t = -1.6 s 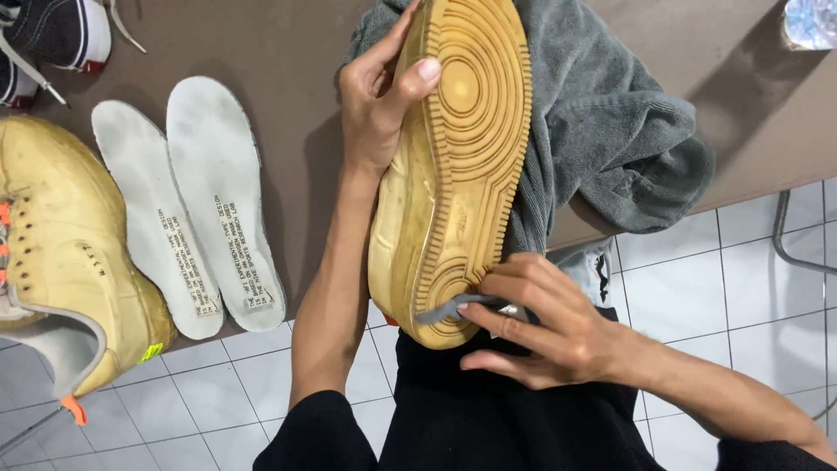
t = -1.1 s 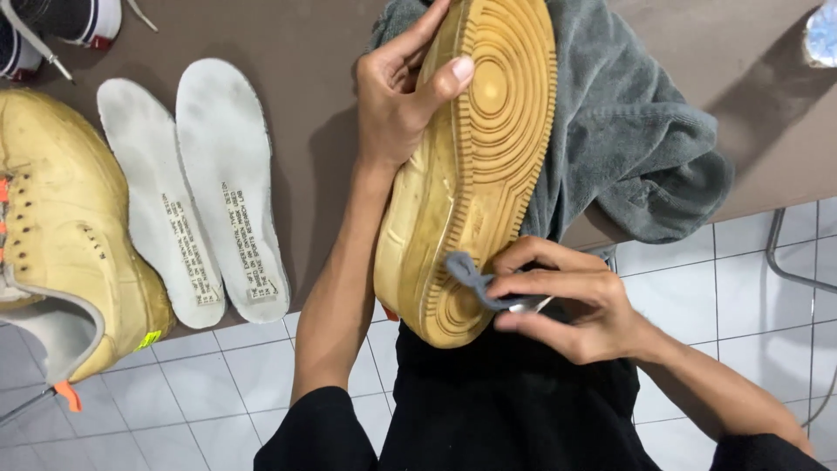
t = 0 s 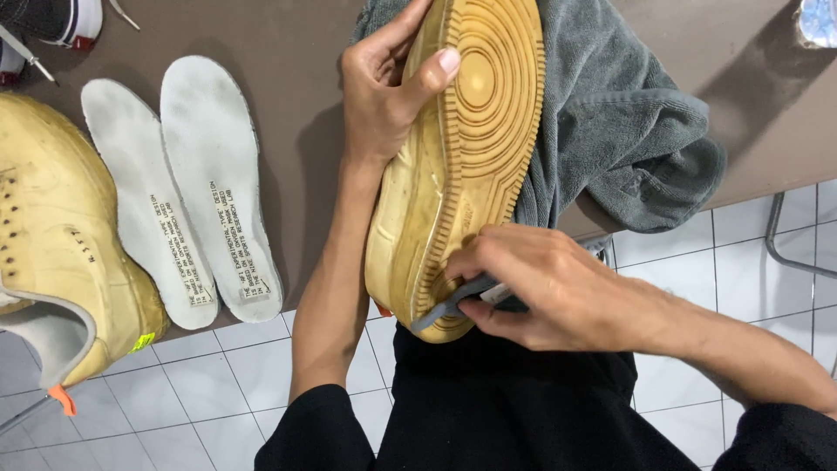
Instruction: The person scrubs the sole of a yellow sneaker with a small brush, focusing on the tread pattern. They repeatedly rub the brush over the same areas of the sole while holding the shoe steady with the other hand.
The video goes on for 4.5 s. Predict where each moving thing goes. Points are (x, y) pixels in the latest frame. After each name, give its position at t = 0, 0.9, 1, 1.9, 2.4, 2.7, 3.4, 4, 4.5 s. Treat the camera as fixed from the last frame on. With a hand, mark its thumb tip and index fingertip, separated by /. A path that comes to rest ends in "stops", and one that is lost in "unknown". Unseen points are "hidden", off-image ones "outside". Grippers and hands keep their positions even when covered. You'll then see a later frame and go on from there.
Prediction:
grey towel with white tag: (608, 120) (614, 118) (614, 120) (614, 122) (619, 125) (626, 120) (624, 121) (643, 112) (629, 102)
right hand: (460, 302)/(458, 277) (454, 301)/(469, 290) (472, 281)/(492, 279) (449, 303)/(457, 288) (452, 302)/(464, 292) (472, 309)/(479, 295) (459, 296)/(476, 288) (481, 85)/(487, 79) (465, 69)/(488, 63)

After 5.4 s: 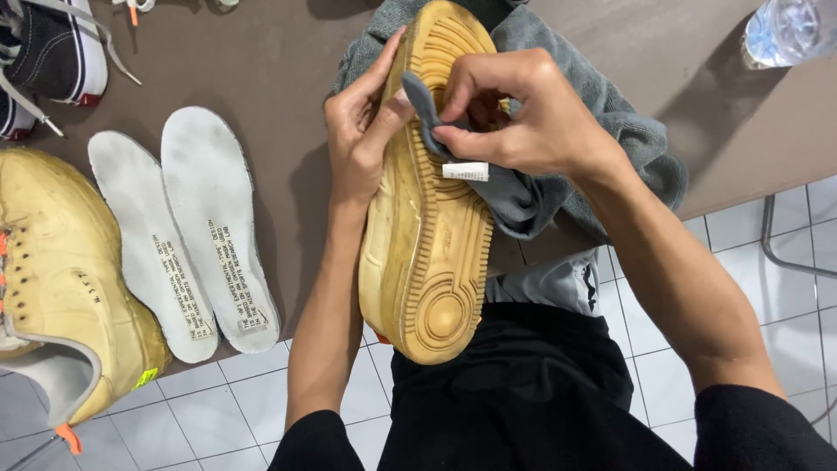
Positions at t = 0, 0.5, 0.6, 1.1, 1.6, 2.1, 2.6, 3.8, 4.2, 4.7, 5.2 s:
grey towel with white tag: (582, 124) (557, 165) (552, 171) (581, 112) (579, 108) (584, 112) (572, 104) (540, 91) (554, 148) (558, 154) (600, 123)
left hand: (408, 93)/(399, 25) (418, 100)/(403, 27) stops
right hand: (431, 129)/(458, 127) (498, 82)/(520, 52) (493, 91)/(501, 69) (445, 144)/(459, 153) (452, 147)/(468, 151) (428, 139)/(432, 138) (438, 143)/(447, 143) (472, 147)/(470, 145) (487, 128)/(493, 123) (494, 67)/(509, 63) (454, 101)/(471, 100)

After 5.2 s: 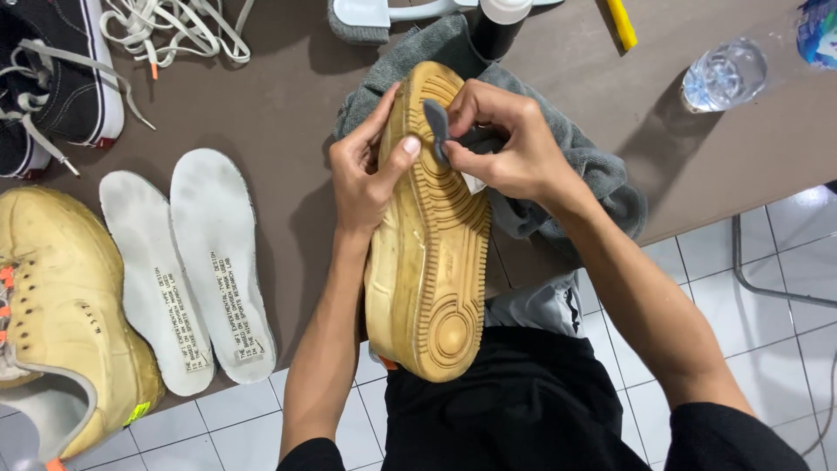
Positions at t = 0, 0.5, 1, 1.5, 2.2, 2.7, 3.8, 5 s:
grey towel with white tag: (565, 160) (561, 168) (565, 161) (562, 158) (551, 158) (554, 157) (551, 152) (544, 158)
right hand: (442, 143)/(457, 142) (455, 139)/(470, 137) (443, 151)/(456, 148) (439, 149)/(444, 138) (451, 147)/(460, 133) (433, 148)/(443, 138) (437, 167)/(445, 157) (426, 168)/(426, 144)

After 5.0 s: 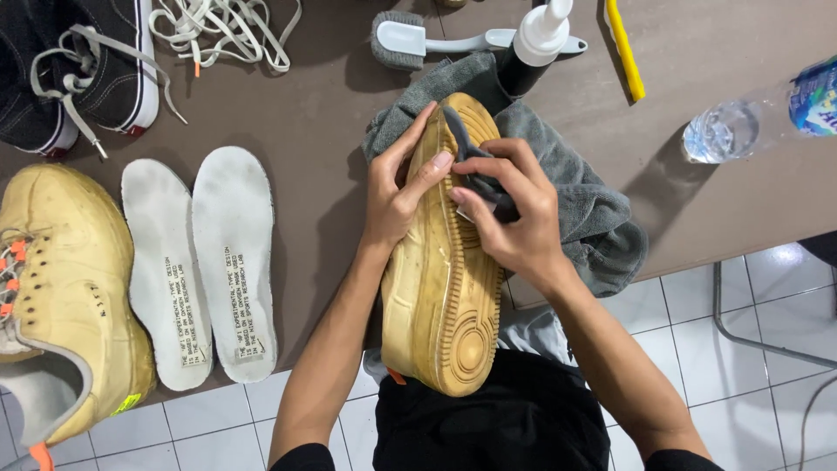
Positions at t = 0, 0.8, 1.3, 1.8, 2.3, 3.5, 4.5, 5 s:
yellow sneaker: (442, 249) (440, 246) (441, 247) (442, 247) (454, 241) (456, 238) (452, 245) (447, 249)
right hand: (454, 184)/(457, 162) (477, 194)/(462, 188) (470, 188)/(457, 181) (468, 189)/(456, 186) (474, 193)/(467, 193) (472, 165)/(464, 162) (474, 162)/(464, 160) (471, 176)/(459, 172)

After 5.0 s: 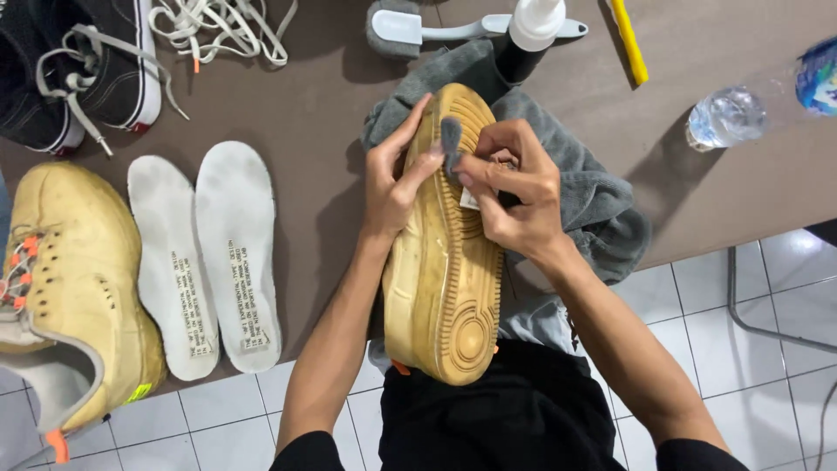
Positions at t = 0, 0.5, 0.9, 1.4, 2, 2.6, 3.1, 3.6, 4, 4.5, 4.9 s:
yellow sneaker: (442, 239) (440, 238) (445, 233) (455, 233) stops
grey towel with white tag: (565, 173) (565, 171) (568, 170) (579, 169) (581, 171) (579, 167) (577, 159) (578, 169) (577, 167) (559, 158) (567, 153)
right hand: (464, 166)/(452, 162) (459, 176)/(450, 174) (458, 161)/(452, 157) (470, 146)/(463, 139) (482, 147)/(469, 145) (487, 192)/(474, 193) (502, 182)/(494, 184) (471, 191)/(460, 189) (473, 193)/(456, 194) (524, 154)/(511, 148) (512, 171)/(493, 172)

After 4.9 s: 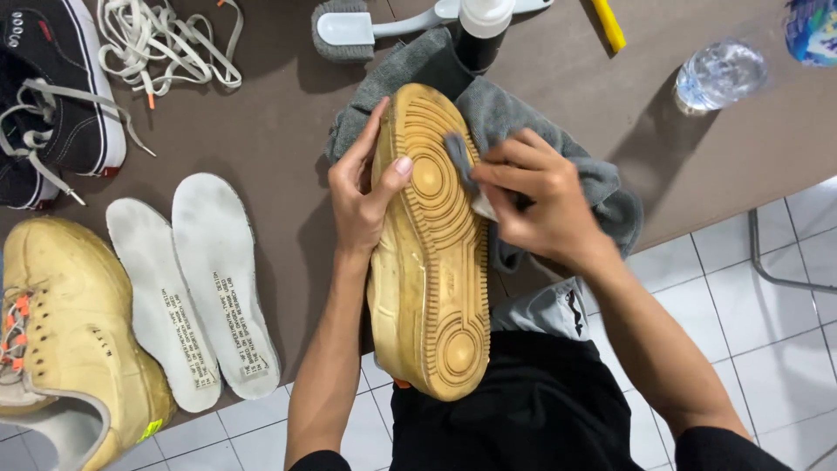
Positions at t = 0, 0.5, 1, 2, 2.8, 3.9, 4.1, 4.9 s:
grey towel with white tag: (539, 147) (536, 152) (550, 161) (553, 163) (547, 153) (542, 162) (520, 155) (530, 157)
right hand: (484, 172)/(463, 177) (487, 212)/(474, 209) (438, 113)/(423, 111) (463, 154)/(459, 150) (437, 119)/(433, 132) (430, 151)/(421, 155) (435, 197)/(428, 205) (439, 199)/(434, 198)

